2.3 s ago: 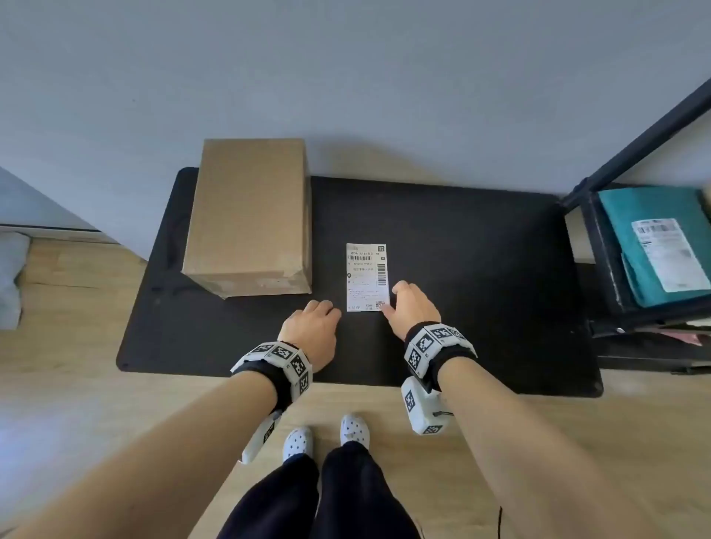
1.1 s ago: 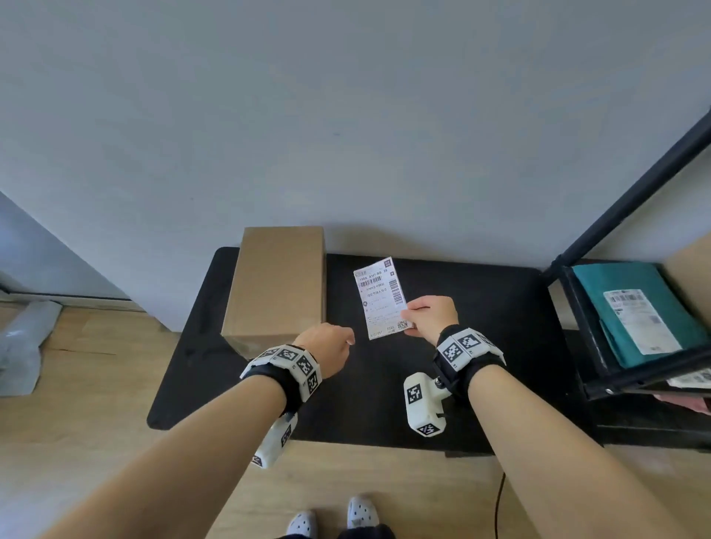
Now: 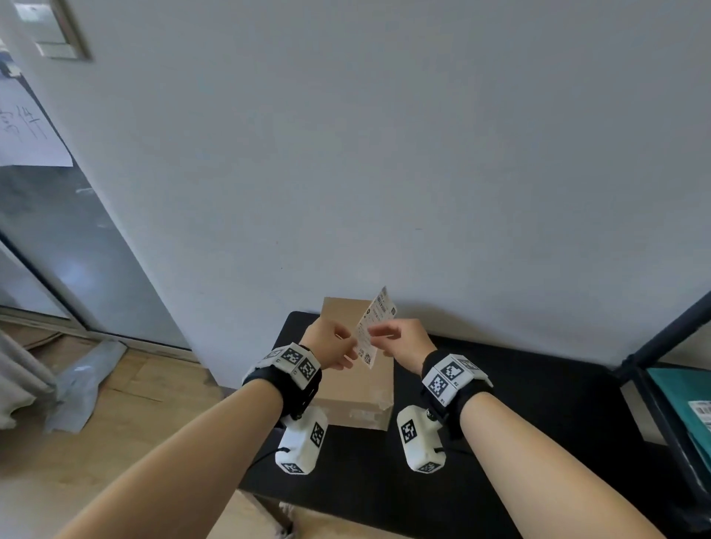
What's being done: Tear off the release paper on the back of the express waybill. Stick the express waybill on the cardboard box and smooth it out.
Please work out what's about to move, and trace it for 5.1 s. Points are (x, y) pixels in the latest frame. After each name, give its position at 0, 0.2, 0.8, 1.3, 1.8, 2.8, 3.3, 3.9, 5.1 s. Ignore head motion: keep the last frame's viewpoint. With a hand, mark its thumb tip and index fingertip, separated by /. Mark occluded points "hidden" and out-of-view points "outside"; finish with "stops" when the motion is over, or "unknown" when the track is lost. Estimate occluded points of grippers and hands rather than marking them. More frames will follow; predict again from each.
white printed express waybill: (374, 326) (357, 325) (361, 337) (359, 341) (367, 339) (459, 332) (476, 346) (416, 343) (349, 324)
blank white release paper: hidden hidden (362, 341) (356, 344) (359, 340) (361, 346) (426, 383) (439, 442) (439, 442)
left hand: (352, 338)/(356, 346) (355, 325)/(358, 335) (360, 313)/(362, 324) (364, 312)/(367, 322) (351, 331)/(350, 336) (325, 344)/(330, 346) (398, 375)/(404, 377) (409, 325)/(407, 343) (334, 345)/(335, 341)
right hand: (371, 339)/(369, 329) (360, 329)/(358, 323) (362, 323)/(359, 317) (367, 321)/(364, 317) (387, 322)/(383, 323) (495, 323)/(491, 326) (492, 333)/(489, 334) (425, 338)/(427, 349) (363, 353)/(371, 349)

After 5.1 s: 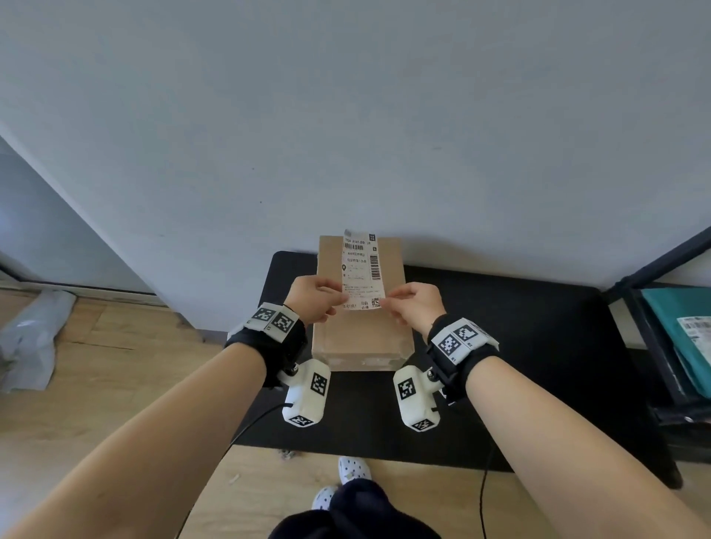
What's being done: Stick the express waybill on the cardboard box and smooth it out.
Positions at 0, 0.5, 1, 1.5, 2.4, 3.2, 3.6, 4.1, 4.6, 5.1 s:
white printed express waybill: (362, 271) (360, 289) stops
left hand: (346, 297)/(346, 292) (345, 313)/(330, 305) (345, 311)/(334, 303) (345, 313)/(336, 307) (341, 335)/(339, 298) (343, 338)/(342, 277) (342, 338)/(331, 274) (343, 338)/(329, 276) (343, 341)/(330, 280) (349, 324)/(325, 270)
right hand: (380, 303)/(386, 297) (371, 316)/(384, 307) (374, 317)/(388, 307) (375, 317)/(387, 306) (385, 348)/(382, 314) (376, 279)/(378, 257) (340, 273)/(338, 253) (347, 311)/(342, 286) (351, 339)/(341, 312) (388, 339)/(379, 313)

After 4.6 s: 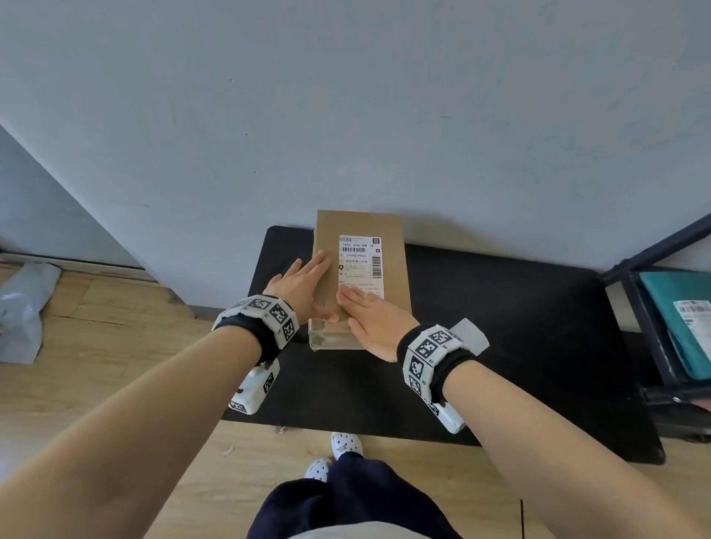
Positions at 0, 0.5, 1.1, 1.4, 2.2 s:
left hand: (341, 319)/(328, 255) (347, 301)/(322, 244) (345, 306)/(339, 241) (347, 308)/(341, 236) (342, 326)/(351, 291)
right hand: (348, 316)/(338, 289) (387, 317)/(378, 290) (372, 277)/(366, 254) (374, 257)/(369, 235) (376, 324)/(377, 292)

